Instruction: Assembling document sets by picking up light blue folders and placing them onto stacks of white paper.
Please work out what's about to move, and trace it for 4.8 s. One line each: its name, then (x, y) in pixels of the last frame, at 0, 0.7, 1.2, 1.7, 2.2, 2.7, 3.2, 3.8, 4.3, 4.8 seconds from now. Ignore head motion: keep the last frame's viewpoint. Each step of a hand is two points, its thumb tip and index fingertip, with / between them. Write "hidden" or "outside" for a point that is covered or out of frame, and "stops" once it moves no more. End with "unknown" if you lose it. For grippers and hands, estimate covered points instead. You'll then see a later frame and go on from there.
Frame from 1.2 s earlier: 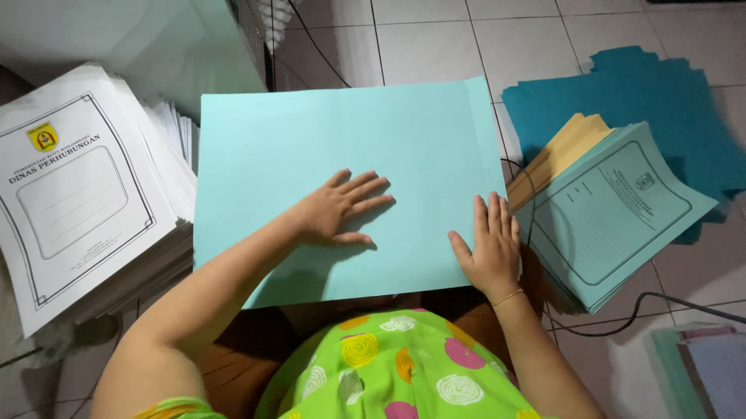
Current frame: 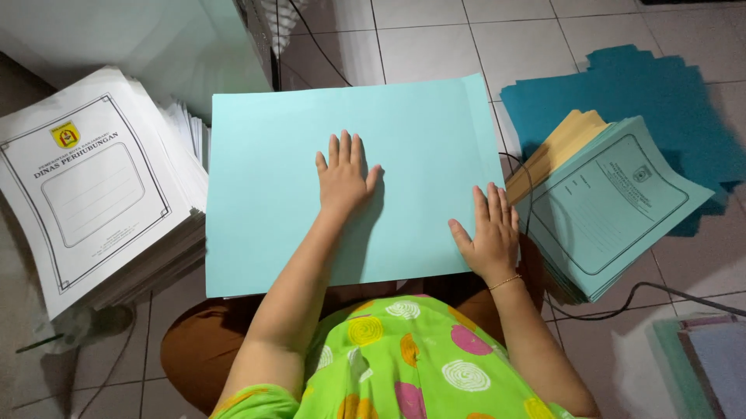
left hand: (376, 166)/(355, 137) (379, 244)/(354, 207) (379, 243)/(355, 206) (380, 251)/(368, 212) (375, 126)/(355, 96) (387, 252)/(408, 213) (389, 189)/(363, 157) (274, 237)/(233, 216) (335, 241)/(301, 208) (465, 206)/(449, 169)
right hand: (450, 222)/(476, 188) (430, 149)/(460, 125) (429, 146)/(462, 119) (438, 209)/(462, 171) (445, 232)/(461, 188) (442, 230)/(458, 188) (444, 223)/(462, 186) (467, 222)/(494, 197) (455, 230)/(471, 198) (515, 225)/(525, 203)

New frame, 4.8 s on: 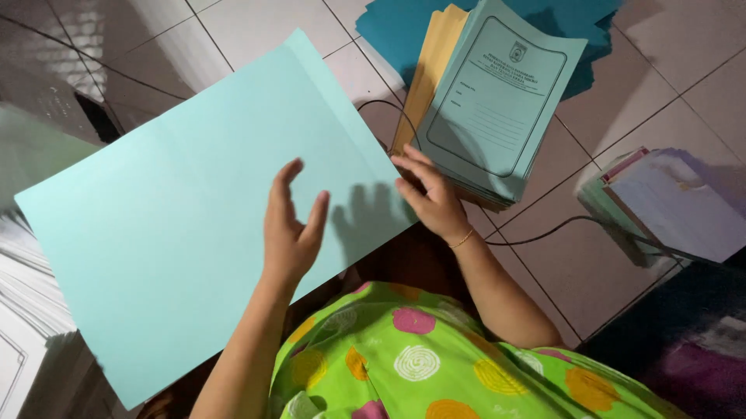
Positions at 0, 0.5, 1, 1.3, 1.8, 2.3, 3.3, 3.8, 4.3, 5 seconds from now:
light blue printed folder: (499, 99) (504, 93) (506, 95) (506, 93) (525, 80) (385, 59) (285, 172) (220, 219) (218, 223) (225, 215)
left hand: (328, 197)/(294, 165) (462, 134)/(425, 136) (436, 157)/(425, 155) (435, 153)/(427, 151) (459, 122)/(454, 114) (305, 194)/(293, 182) (318, 281)/(266, 267) (243, 316)/(259, 309) (232, 331)/(272, 343) (267, 247)/(221, 222)
right hand: (397, 183)/(397, 156) (492, 161)/(533, 160) (482, 164)/(527, 162) (484, 165)/(525, 161) (491, 159)/(530, 162) (463, 145)/(472, 115) (359, 224)/(381, 176) (371, 214)/(384, 180) (403, 189)/(396, 167) (397, 189)/(386, 158)

